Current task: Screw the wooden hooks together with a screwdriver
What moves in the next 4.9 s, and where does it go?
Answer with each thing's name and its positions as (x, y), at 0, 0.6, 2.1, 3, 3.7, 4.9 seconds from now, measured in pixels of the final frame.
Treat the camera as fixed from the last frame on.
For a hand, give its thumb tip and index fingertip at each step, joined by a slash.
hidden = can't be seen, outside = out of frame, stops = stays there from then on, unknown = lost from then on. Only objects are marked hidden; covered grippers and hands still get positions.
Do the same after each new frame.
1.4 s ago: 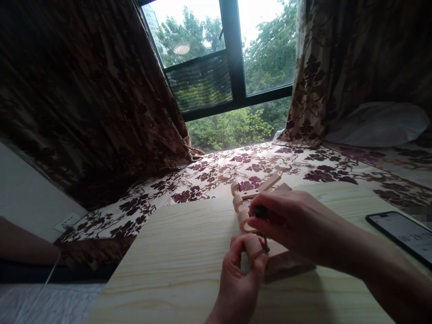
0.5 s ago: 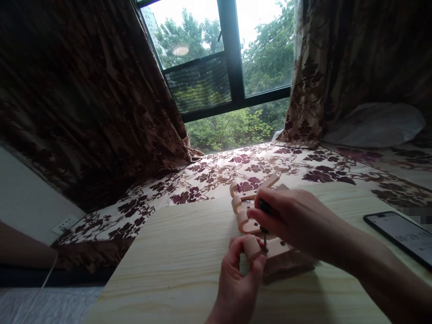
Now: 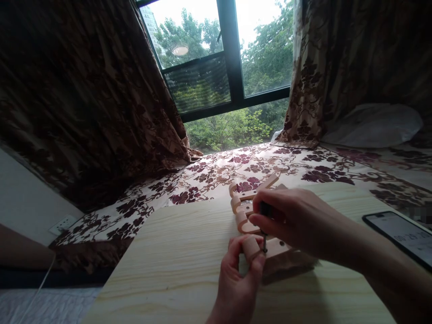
left hand: (262, 252)/(259, 244) (258, 259)/(257, 248) stops
right hand: (253, 217)/(261, 222) (257, 219)/(261, 226) (257, 217)/(267, 223) (256, 208)/(266, 214) (257, 215)/(263, 224) (256, 212)/(264, 220)

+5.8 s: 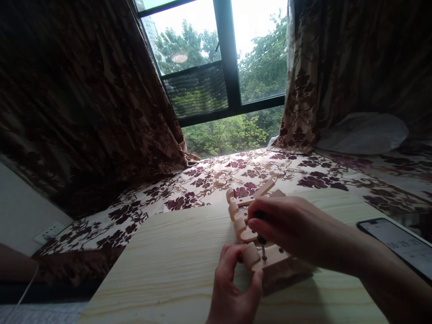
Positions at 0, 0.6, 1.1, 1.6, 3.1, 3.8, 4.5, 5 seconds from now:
right hand: (252, 225)/(258, 233) (250, 218)/(266, 226) (251, 219)/(261, 225) (253, 227)/(257, 230) (249, 220)/(262, 227) (256, 230)/(265, 237) (256, 222)/(272, 224) (251, 217)/(267, 223)

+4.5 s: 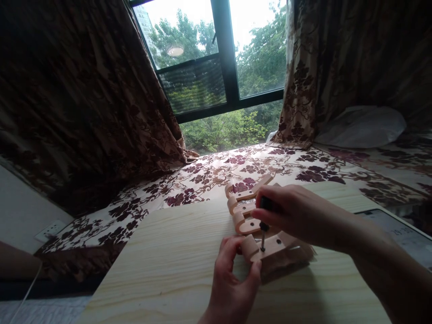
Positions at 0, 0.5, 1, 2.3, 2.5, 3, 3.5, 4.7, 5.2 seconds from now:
small black-handled screwdriver: (265, 221) (260, 225) (263, 228) (262, 224) (263, 230) (263, 230) (261, 229) (260, 229) (263, 225)
left hand: (255, 262)/(253, 249) (254, 262)/(253, 249) (254, 261)/(253, 246) (253, 259)/(250, 242) (251, 260)/(245, 238) (246, 253)/(246, 242) stops
right hand: (254, 215)/(270, 216) (249, 210)/(265, 216) (253, 213)/(265, 218) (255, 216)/(262, 219) (256, 218)/(265, 224) (256, 218)/(270, 226) (252, 215)/(264, 219) (252, 219)/(262, 229) (257, 219)/(258, 227)

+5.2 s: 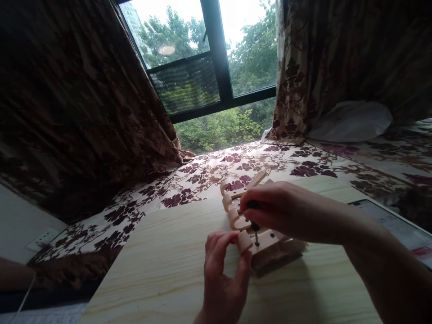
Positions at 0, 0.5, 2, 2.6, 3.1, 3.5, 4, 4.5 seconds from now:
right hand: (249, 215)/(250, 223) (245, 215)/(250, 223) (239, 202)/(257, 210) (245, 215)/(247, 222) (244, 218)/(247, 224) (247, 216)/(252, 224) (244, 213)/(253, 220) (246, 210)/(253, 217)

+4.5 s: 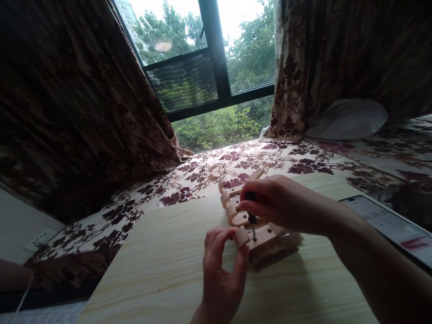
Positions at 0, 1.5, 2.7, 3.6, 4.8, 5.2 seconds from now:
right hand: (243, 206)/(250, 213) (243, 201)/(252, 206) (243, 210)/(246, 217) (243, 217)/(237, 220) (246, 200)/(251, 205) (243, 205)/(258, 211)

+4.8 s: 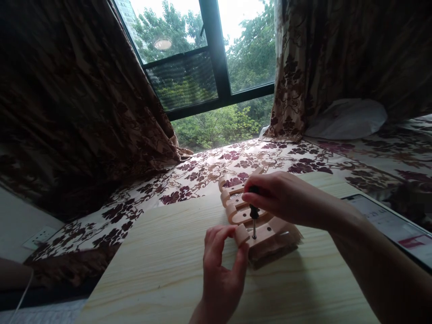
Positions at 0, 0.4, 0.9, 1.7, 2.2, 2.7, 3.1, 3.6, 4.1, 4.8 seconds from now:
right hand: (246, 198)/(251, 203) (243, 203)/(258, 208) (246, 201)/(253, 205) (245, 200)/(255, 204) (242, 201)/(255, 206) (241, 209)/(252, 215) (245, 212)/(251, 217) (247, 210)/(249, 217) (248, 214)/(246, 216) (247, 207)/(248, 212)

